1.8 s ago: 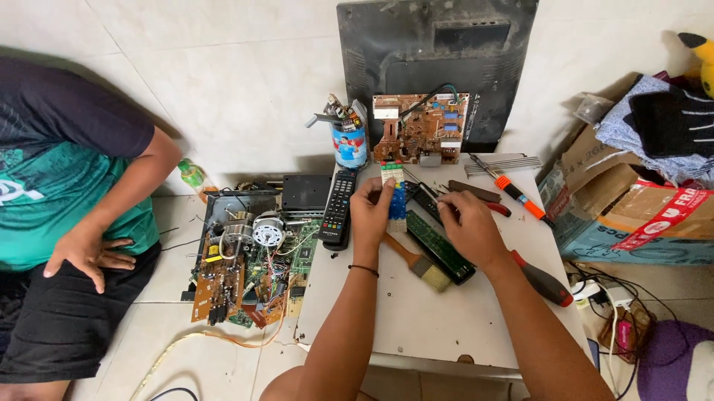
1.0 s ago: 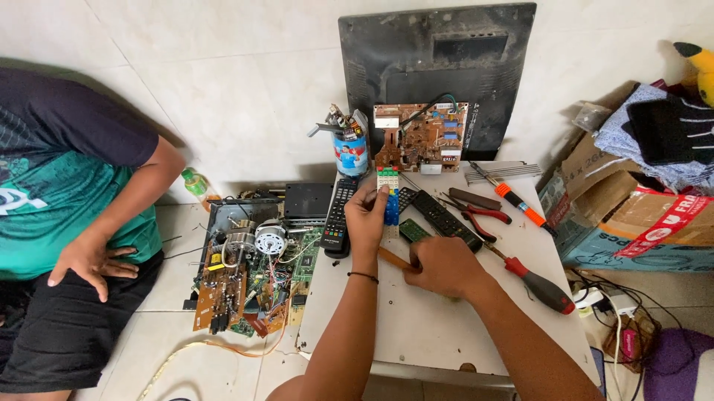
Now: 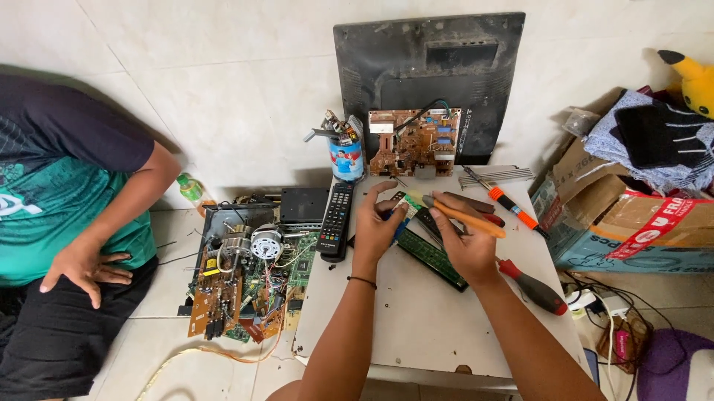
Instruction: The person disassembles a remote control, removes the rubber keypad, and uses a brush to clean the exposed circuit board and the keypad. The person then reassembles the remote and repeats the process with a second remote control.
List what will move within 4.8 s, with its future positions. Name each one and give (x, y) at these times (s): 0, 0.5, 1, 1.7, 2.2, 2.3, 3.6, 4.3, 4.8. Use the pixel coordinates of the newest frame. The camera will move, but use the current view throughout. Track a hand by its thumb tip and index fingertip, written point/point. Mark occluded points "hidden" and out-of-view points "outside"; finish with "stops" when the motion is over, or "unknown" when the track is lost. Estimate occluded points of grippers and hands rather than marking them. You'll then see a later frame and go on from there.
paintbrush with orange handle: (460, 216) (449, 208) (440, 211) (438, 222) (444, 224) (435, 220) (450, 223) (460, 226) (460, 225)
left hand: (404, 203)/(395, 185) (404, 204)/(398, 185) (407, 207)/(403, 186) (406, 205)/(405, 183) (403, 205)/(404, 184) (402, 203)/(402, 181) (411, 210)/(412, 200) (404, 206)/(408, 196) (402, 202)/(408, 196)
right hand: (435, 210)/(436, 195) (435, 207)/(442, 204) (431, 215)/(432, 208) (424, 216)/(420, 200) (422, 216)/(420, 204) (428, 217)/(435, 218) (423, 215)/(424, 207) (437, 213)/(426, 215) (438, 217)/(426, 222)

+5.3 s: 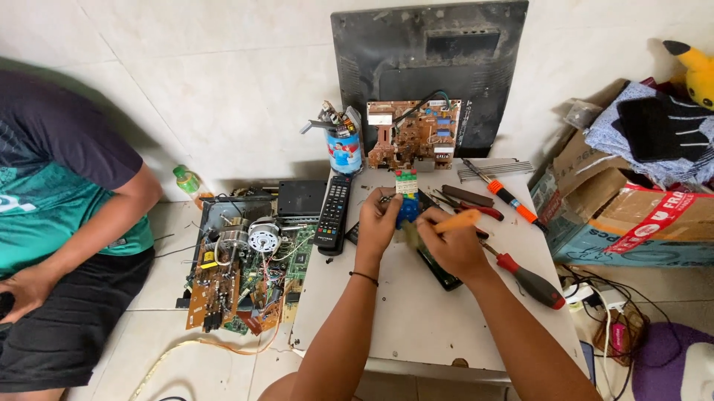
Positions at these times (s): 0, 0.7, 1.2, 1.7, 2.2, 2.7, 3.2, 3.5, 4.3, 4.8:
blue and white rubber keypad: (407, 205) (410, 205) (409, 203) (398, 199) (417, 193) (426, 224) (408, 212) stops
paintbrush with orange handle: (444, 225) (442, 226) (448, 226) (463, 217) (488, 210) (486, 215) (449, 225) (449, 224) (460, 223) (473, 230)
left hand: (399, 195)/(404, 191) (399, 193)/(402, 192) (397, 191)/(392, 188) (381, 186)/(383, 183) (379, 183)/(362, 177) (427, 223)/(430, 217) (411, 205)/(414, 196) (409, 205)/(411, 195) (404, 205)/(411, 196) (403, 204)/(410, 200)
right hand: (421, 222)/(416, 223) (421, 219)/(418, 230) (427, 212)/(418, 223) (441, 197)/(433, 187) (450, 191)/(463, 184) (443, 199)/(454, 191) (425, 213)/(424, 196) (426, 214)/(423, 197) (430, 205)/(432, 189) (451, 203)/(447, 195)

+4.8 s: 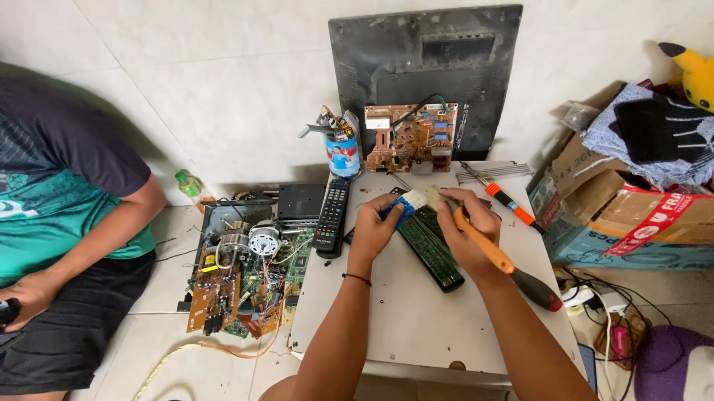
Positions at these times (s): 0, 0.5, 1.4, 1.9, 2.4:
right hand: (445, 202)/(441, 194) (438, 199)/(443, 187) (435, 198)/(432, 194) (429, 205)/(428, 201) (435, 212)/(429, 217)

